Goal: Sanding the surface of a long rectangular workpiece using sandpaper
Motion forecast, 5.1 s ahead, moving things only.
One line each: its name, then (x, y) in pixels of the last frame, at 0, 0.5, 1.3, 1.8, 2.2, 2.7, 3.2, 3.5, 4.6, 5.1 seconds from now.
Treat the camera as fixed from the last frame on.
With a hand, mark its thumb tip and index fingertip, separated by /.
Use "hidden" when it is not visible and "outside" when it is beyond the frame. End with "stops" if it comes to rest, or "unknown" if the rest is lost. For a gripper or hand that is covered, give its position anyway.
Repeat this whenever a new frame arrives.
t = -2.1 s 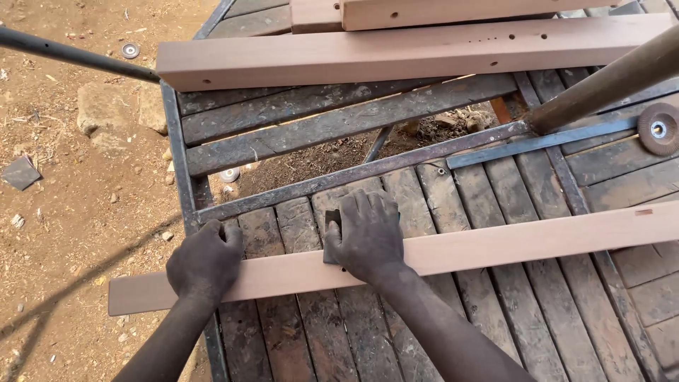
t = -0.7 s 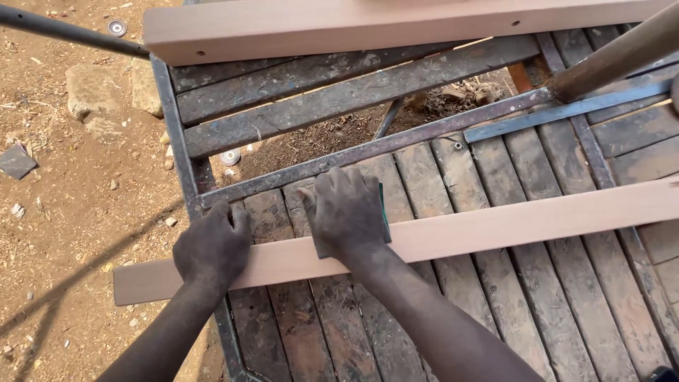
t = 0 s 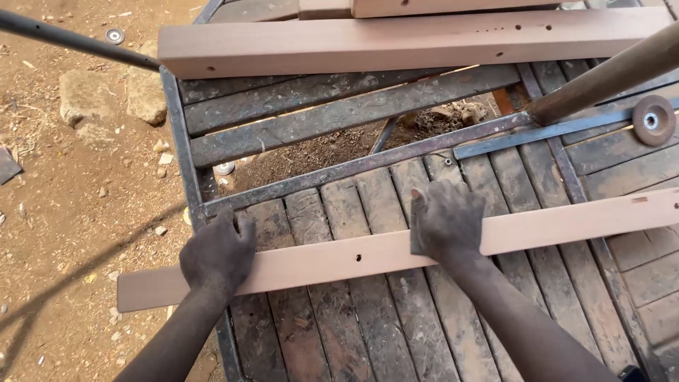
long flat pinkish wooden plank: (419, 248) (416, 251) (422, 247) (397, 251) (432, 247) (395, 251) (241, 260) (252, 264) (234, 265) (235, 268)
folded dark sandpaper with green backing: (440, 226) (462, 224) (340, 238) (530, 229) (531, 230) (516, 238) (377, 242) (320, 253) (526, 215) (529, 207)
left hand: (245, 219)/(239, 233) (249, 219)/(240, 234) (242, 216)/(229, 207) (232, 216)/(224, 219) (390, 281)/(371, 231) (406, 273)/(408, 233) (261, 220)/(251, 240) (258, 223)/(254, 241) (254, 230)/(247, 243) (250, 228)/(245, 241)
right hand: (412, 195)/(432, 203) (434, 189)/(454, 204) (293, 205)/(307, 206) (508, 190)/(514, 201) (509, 190)/(515, 202) (494, 197)/(504, 213) (350, 200)/(362, 211) (284, 211)/(298, 216) (509, 177)/(514, 191) (514, 168)/(516, 177)

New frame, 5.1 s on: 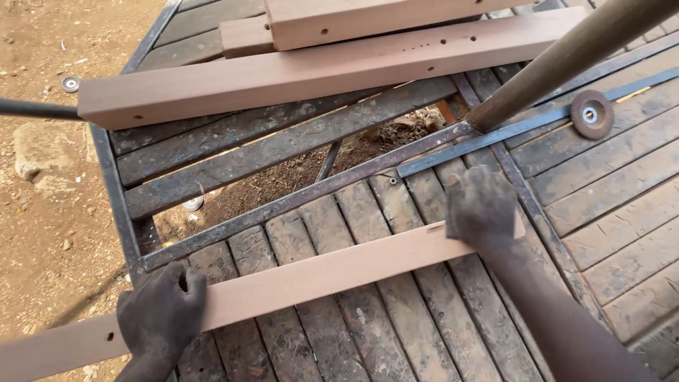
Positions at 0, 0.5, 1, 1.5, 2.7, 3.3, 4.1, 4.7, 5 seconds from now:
long flat pinkish wooden plank: (180, 316) (182, 314) (178, 309) (180, 315) (229, 296) (218, 297) (192, 309) (200, 302) (202, 302)
folded dark sandpaper with green backing: (475, 214) (291, 255) (328, 243) (453, 227) (524, 214) (475, 225) (520, 215) (460, 229) (503, 216)
left hand: (192, 272)/(192, 285) (198, 266)/(191, 284) (203, 257)/(190, 281) (211, 268)/(195, 281) (349, 241)/(326, 252) (349, 242)/(326, 253) (352, 241)/(326, 254) (355, 243)/(328, 248) (350, 244)/(328, 249)
right hand: (454, 178)/(462, 184) (239, 238)/(253, 225) (285, 215)/(308, 221) (424, 195)/(433, 195) (515, 178)/(522, 184) (439, 189)/(456, 198) (490, 183)/(498, 194) (425, 199)/(433, 211) (469, 179)/(478, 192)

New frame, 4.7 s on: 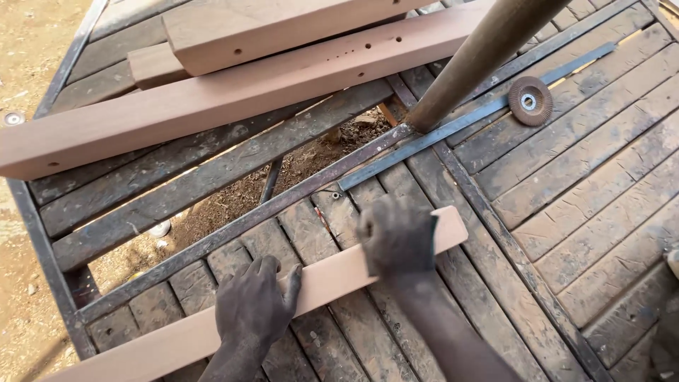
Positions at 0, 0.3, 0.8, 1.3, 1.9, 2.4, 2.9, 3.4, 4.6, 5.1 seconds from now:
long flat pinkish wooden plank: (133, 358) (134, 358) (143, 352) (144, 349) (143, 356) (122, 369) (93, 379) (123, 366) (109, 371) (120, 366)
folded dark sandpaper with green backing: (403, 242) (446, 222) (457, 202) (466, 202) (440, 229) (411, 247) (397, 239) (203, 299) (159, 311) (307, 268)
left hand: (299, 268)/(276, 275) (295, 270)/(275, 276) (298, 268)/(273, 272) (298, 267)/(273, 271) (297, 266)/(272, 268) (296, 261)/(277, 262) outside/(138, 342) (163, 374)/(132, 346) (165, 375)/(132, 336) (162, 373)/(125, 342)
right hand: (366, 215)/(376, 225) (410, 188)/(421, 200) (422, 173)/(432, 180) (439, 169)/(446, 179) (401, 198)/(415, 205) (372, 216)/(382, 226) (352, 216)/(370, 210) (136, 288)/(154, 286) (96, 303)/(117, 303) (257, 240)/(282, 242)

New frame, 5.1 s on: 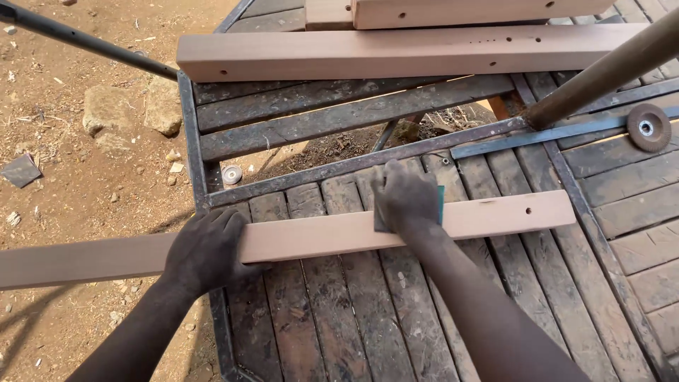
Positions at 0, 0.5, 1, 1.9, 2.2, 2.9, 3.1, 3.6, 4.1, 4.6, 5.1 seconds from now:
long flat pinkish wooden plank: (233, 245) (241, 291) (242, 291) (247, 296) (237, 294) (241, 294) (246, 296) (232, 296) (243, 288) (256, 287) (264, 286)
folded dark sandpaper with green backing: (410, 209) (481, 281) (454, 256) (299, 289) (520, 252) (510, 239) (413, 243) (562, 232) (471, 258) (462, 266) (462, 243)
left hand: (262, 265)/(242, 227) (273, 321)/(238, 301) (246, 257)/(240, 267) (232, 256)/(227, 271) (232, 262)/(224, 273) (244, 264)/(234, 268) (241, 265)/(233, 271) (228, 265)/(220, 274) (367, 240)/(353, 247) (369, 244)/(349, 252) (372, 236)/(352, 250)
right hand: (374, 172)/(390, 183) (453, 242)/(464, 255) (423, 213)/(434, 227) (236, 262)/(260, 260) (502, 210)/(516, 225) (488, 200)/(499, 219) (370, 211)/(379, 223) (549, 190)/(554, 208) (432, 228)/(445, 228) (418, 233)/(429, 230) (423, 207)/(436, 208)

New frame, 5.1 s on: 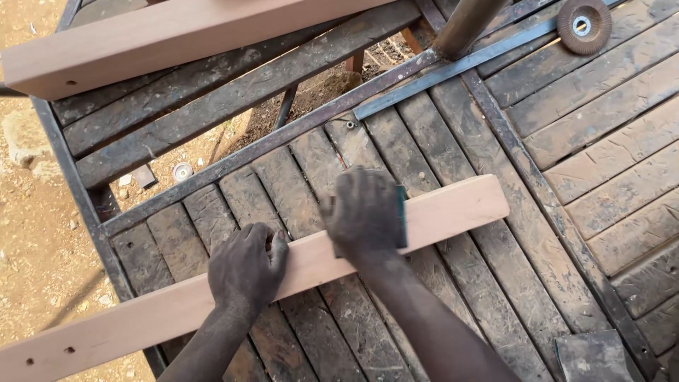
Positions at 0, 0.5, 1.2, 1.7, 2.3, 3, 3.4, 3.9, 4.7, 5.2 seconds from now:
long flat pinkish wooden plank: (170, 312) (157, 317) (140, 336) (146, 331) (146, 331) (145, 334) (152, 325) (180, 308) (247, 238) (247, 241)
folded dark sandpaper with green backing: (373, 221) (423, 204) (246, 305) outside outside (320, 381) (333, 348) (368, 320) (346, 235) (397, 199)
left hand: (281, 232)/(268, 249) (282, 236)/(273, 246) (274, 255)/(272, 244) (252, 313)/(261, 326) (257, 324)/(267, 316) (224, 317)/(188, 281) (231, 317)/(199, 272) (258, 298)/(222, 259) (200, 251)/(181, 251) (182, 243)/(178, 253)
right hand: (322, 191)/(343, 186) (411, 164)/(429, 169) (296, 192)/(315, 204) (303, 274)/(304, 277) (305, 342)/(308, 338) (404, 275)/(390, 238) (367, 277)/(368, 245) (384, 269)/(369, 234) (349, 204)/(351, 183) (409, 172)/(416, 148)

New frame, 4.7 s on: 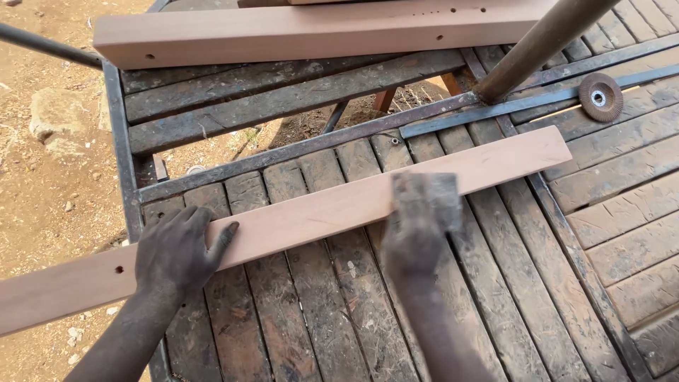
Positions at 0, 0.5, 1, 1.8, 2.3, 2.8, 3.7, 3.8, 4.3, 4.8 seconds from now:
long flat pinkish wooden plank: (281, 225) (283, 226) (287, 226) (284, 225) (284, 227) (285, 227) (270, 231) (269, 233) (270, 232) (275, 230)
folded dark sandpaper with green backing: (428, 202) (480, 180) (462, 194) (386, 216) (537, 209) (620, 246) stops
worn grey sandpaper piece: outside outside outside outside outside (538, 381) (384, 227) (382, 225) (348, 244) (461, 180)
left hand: (232, 230)/(210, 228) (219, 216)/(208, 229) (218, 219)/(203, 231) (207, 217)/(196, 233) (209, 224)/(200, 234) stops
right hand: (391, 205)/(394, 187) (450, 186)/(458, 167) (445, 209)/(448, 185) (355, 221)/(362, 198) (502, 217)/(536, 182) (521, 352)/(575, 363) (358, 256)/(374, 208) (360, 263)/(374, 211) (373, 257)/(350, 223) (461, 204)/(460, 167)

